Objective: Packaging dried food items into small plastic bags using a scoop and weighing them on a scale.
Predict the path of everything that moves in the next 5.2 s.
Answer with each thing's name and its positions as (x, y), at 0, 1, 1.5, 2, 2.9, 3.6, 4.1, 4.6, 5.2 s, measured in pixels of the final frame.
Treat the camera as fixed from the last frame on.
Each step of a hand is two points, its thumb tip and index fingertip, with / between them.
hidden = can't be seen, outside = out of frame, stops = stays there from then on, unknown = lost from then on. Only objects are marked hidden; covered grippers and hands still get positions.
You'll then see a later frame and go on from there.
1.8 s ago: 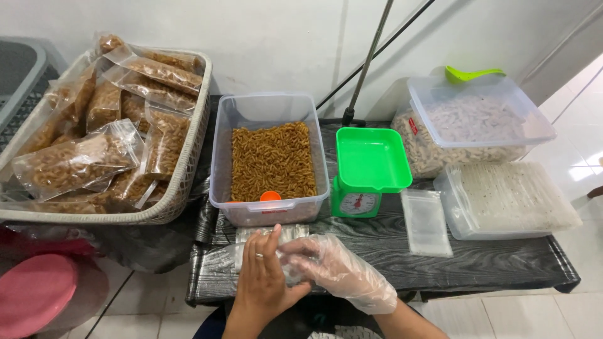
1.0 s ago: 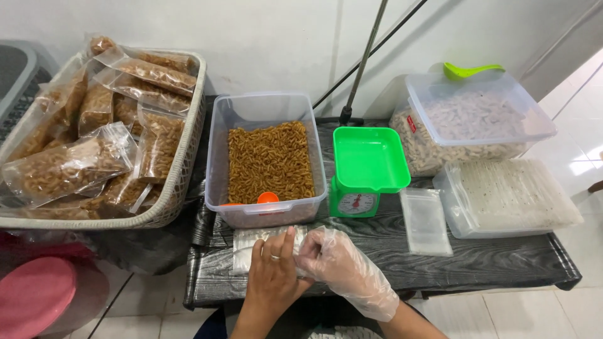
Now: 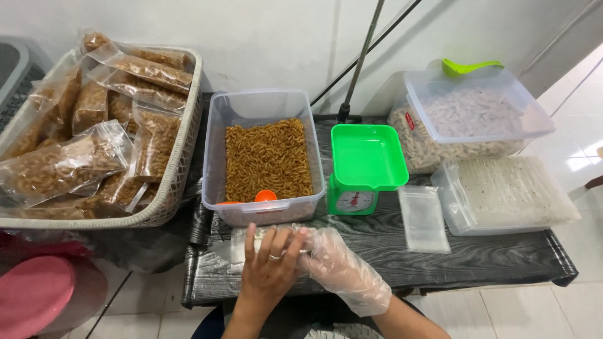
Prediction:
small clear plastic zip bag: (297, 247) (263, 237) (264, 237) (266, 244) (268, 250) (277, 241) (283, 251) (288, 257) (283, 267)
left hand: (299, 250)/(303, 232) (240, 239)/(219, 231) (238, 239)/(218, 237) (229, 238)/(230, 243) (225, 241)/(224, 243) (312, 267)/(310, 246) (302, 257)/(305, 247) (300, 254)/(285, 242) (311, 301)/(289, 238)
right hand: (289, 252)/(281, 249) (287, 257)/(281, 237) (286, 259)/(280, 238) (295, 261)/(288, 240) (289, 272)/(290, 242) (301, 263)/(288, 234) (293, 276)/(288, 244) (291, 277)/(290, 253) (298, 302)/(288, 240)

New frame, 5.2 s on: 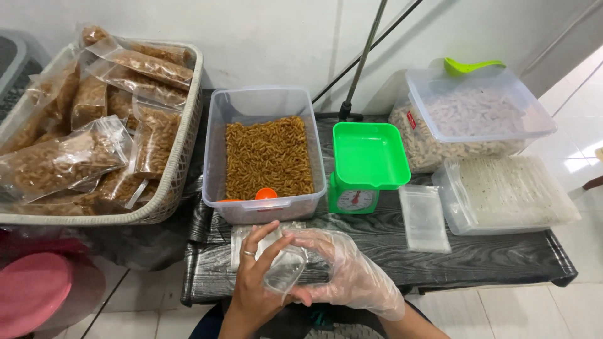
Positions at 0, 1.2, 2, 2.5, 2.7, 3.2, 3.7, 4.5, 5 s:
small clear plastic zip bag: (285, 266) (318, 238) (321, 237) (321, 234) (322, 233) (322, 230) (328, 227) (328, 215) (321, 215)
left hand: (312, 300)/(290, 236) (269, 244)/(255, 224) (265, 244)/(251, 229) (261, 227)/(219, 210) (270, 222)/(228, 198) (284, 236)/(245, 205) (301, 244)/(266, 194) (294, 248)/(271, 198) (295, 248)/(271, 193)
right hand: (300, 300)/(290, 239) (308, 254)/(315, 212) (312, 254)/(316, 213) (310, 251)/(317, 211) (312, 249)/(318, 210) (312, 247)/(317, 208) (320, 242)/(325, 203) (317, 230)/(325, 189) (311, 229)/(318, 188)

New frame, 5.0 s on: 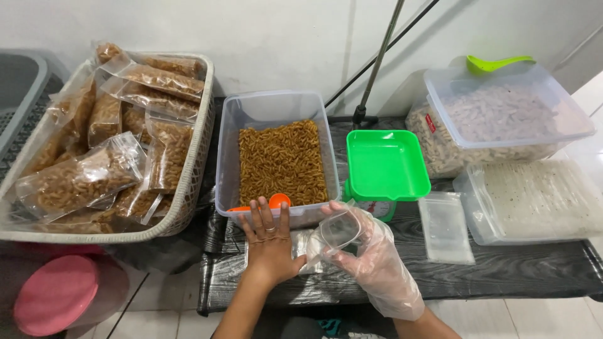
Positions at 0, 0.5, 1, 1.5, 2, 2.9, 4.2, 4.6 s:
small clear plastic zip bag: (334, 234) (344, 233) (351, 234) (360, 237) (364, 235) (361, 231) (361, 240) (370, 195)
left hand: (309, 258)/(283, 203) (307, 255)/(286, 200) (303, 231)/(285, 205) (298, 236)/(279, 209) (316, 250)/(297, 201) (317, 253)/(301, 194) (251, 212)/(248, 205) (244, 211)/(246, 205)
right hand: (324, 249)/(330, 205) (330, 246)/(338, 205) (337, 249)/(349, 206) (346, 253)/(360, 207) (350, 250)/(365, 207) (346, 246)/(360, 203) (346, 257)/(361, 210) (353, 213)/(374, 159)

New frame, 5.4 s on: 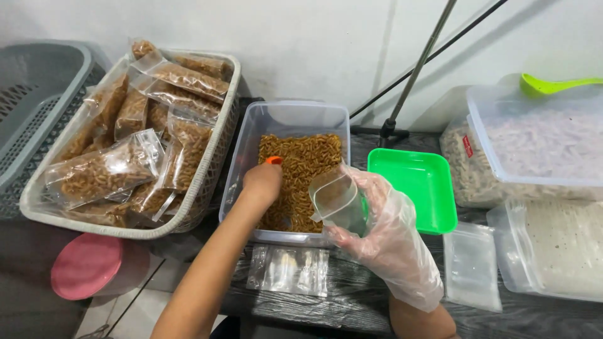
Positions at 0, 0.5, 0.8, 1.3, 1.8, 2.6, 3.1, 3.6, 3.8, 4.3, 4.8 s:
small clear plastic zip bag: (337, 198) (349, 200) (343, 210) (318, 217) (316, 215) (352, 224) (346, 195) (342, 200) (331, 209) (311, 215) (319, 201)
orange plastic scoop: (273, 162) (282, 175) (277, 180) (247, 167) (278, 207) (254, 193) (271, 206) (280, 213) (273, 203) (240, 190) (285, 209)
left hand: (266, 179)/(272, 181) (290, 177)/(274, 186) (275, 156)/(261, 173) (232, 137)/(225, 172) (289, 200)/(274, 214) (251, 229)/(240, 208) (265, 196)/(263, 207) (283, 198)/(261, 214) (271, 188)/(248, 211) (222, 174)/(216, 208) (274, 240)/(268, 218)
right hand: (326, 225)/(342, 168) (340, 227)/(352, 166) (335, 232)/(347, 177) (315, 236)/(332, 191) (304, 229)/(331, 187) (332, 235)/(370, 183) (316, 212)/(356, 168) (325, 211)/(350, 170) (325, 229)/(337, 175) (315, 240)/(326, 187) (311, 219)/(337, 169)

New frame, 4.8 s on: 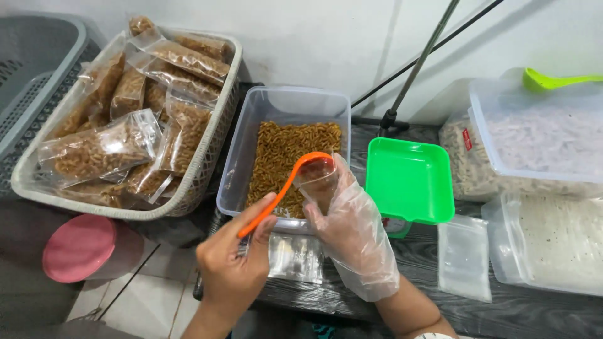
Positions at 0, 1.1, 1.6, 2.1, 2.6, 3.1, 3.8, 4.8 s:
small clear plastic zip bag: (318, 186) (322, 191) (322, 188) (318, 185) (309, 192) (304, 194) (317, 187) (319, 177)
orange plastic scoop: (286, 187) (280, 186) (287, 198) (282, 186) (260, 165) (254, 166) (285, 186) (269, 174)
left hand: (273, 220)/(268, 197) (282, 180)/(273, 194) (288, 187)/(279, 205) (276, 174)/(264, 195) (239, 155)/(242, 171) (225, 158)/(232, 167) (278, 206)/(284, 196) (271, 169)/(267, 172)
right hand: (309, 203)/(338, 154) (314, 213)/(332, 161) (315, 212)/(337, 158) (314, 211)/(333, 157) (302, 213)/(320, 166) (300, 211)/(322, 169) (298, 206)/(319, 159) (303, 202)/(330, 148)

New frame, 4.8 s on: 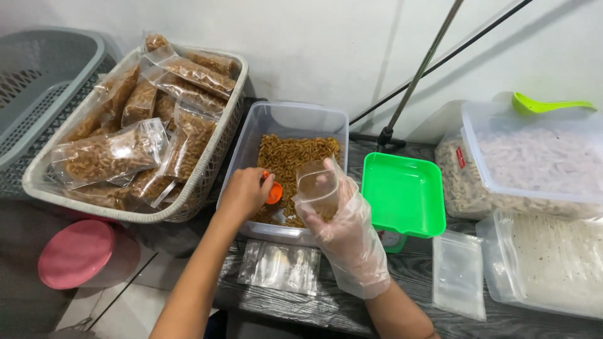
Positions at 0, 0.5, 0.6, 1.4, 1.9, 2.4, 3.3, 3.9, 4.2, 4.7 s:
small clear plastic zip bag: (318, 188) (316, 187) (317, 192) (312, 197) (320, 192) (339, 188) (322, 187) (317, 191) (308, 197) (307, 196)
orange plastic scoop: (269, 186) (282, 204) (284, 208) (256, 157) (289, 187) (271, 146) (288, 204) (273, 173) (261, 167) (263, 174)
left hand: (272, 181)/(268, 184) (280, 195)/(273, 201) (281, 199)/(274, 205) (233, 150)/(240, 154) (288, 212)/(286, 191) (265, 188)/(267, 170) (286, 197)/(276, 206) (256, 164)/(259, 183) (237, 162)/(237, 164) (237, 175)/(238, 168)
right hand: (301, 212)/(329, 161) (302, 214)/(324, 163) (304, 213)/(325, 167) (301, 222)/(319, 173) (312, 208)/(326, 162) (316, 209)/(353, 162) (312, 209)/(331, 163) (315, 215)/(325, 169) (309, 222)/(316, 167) (298, 217)/(315, 183)

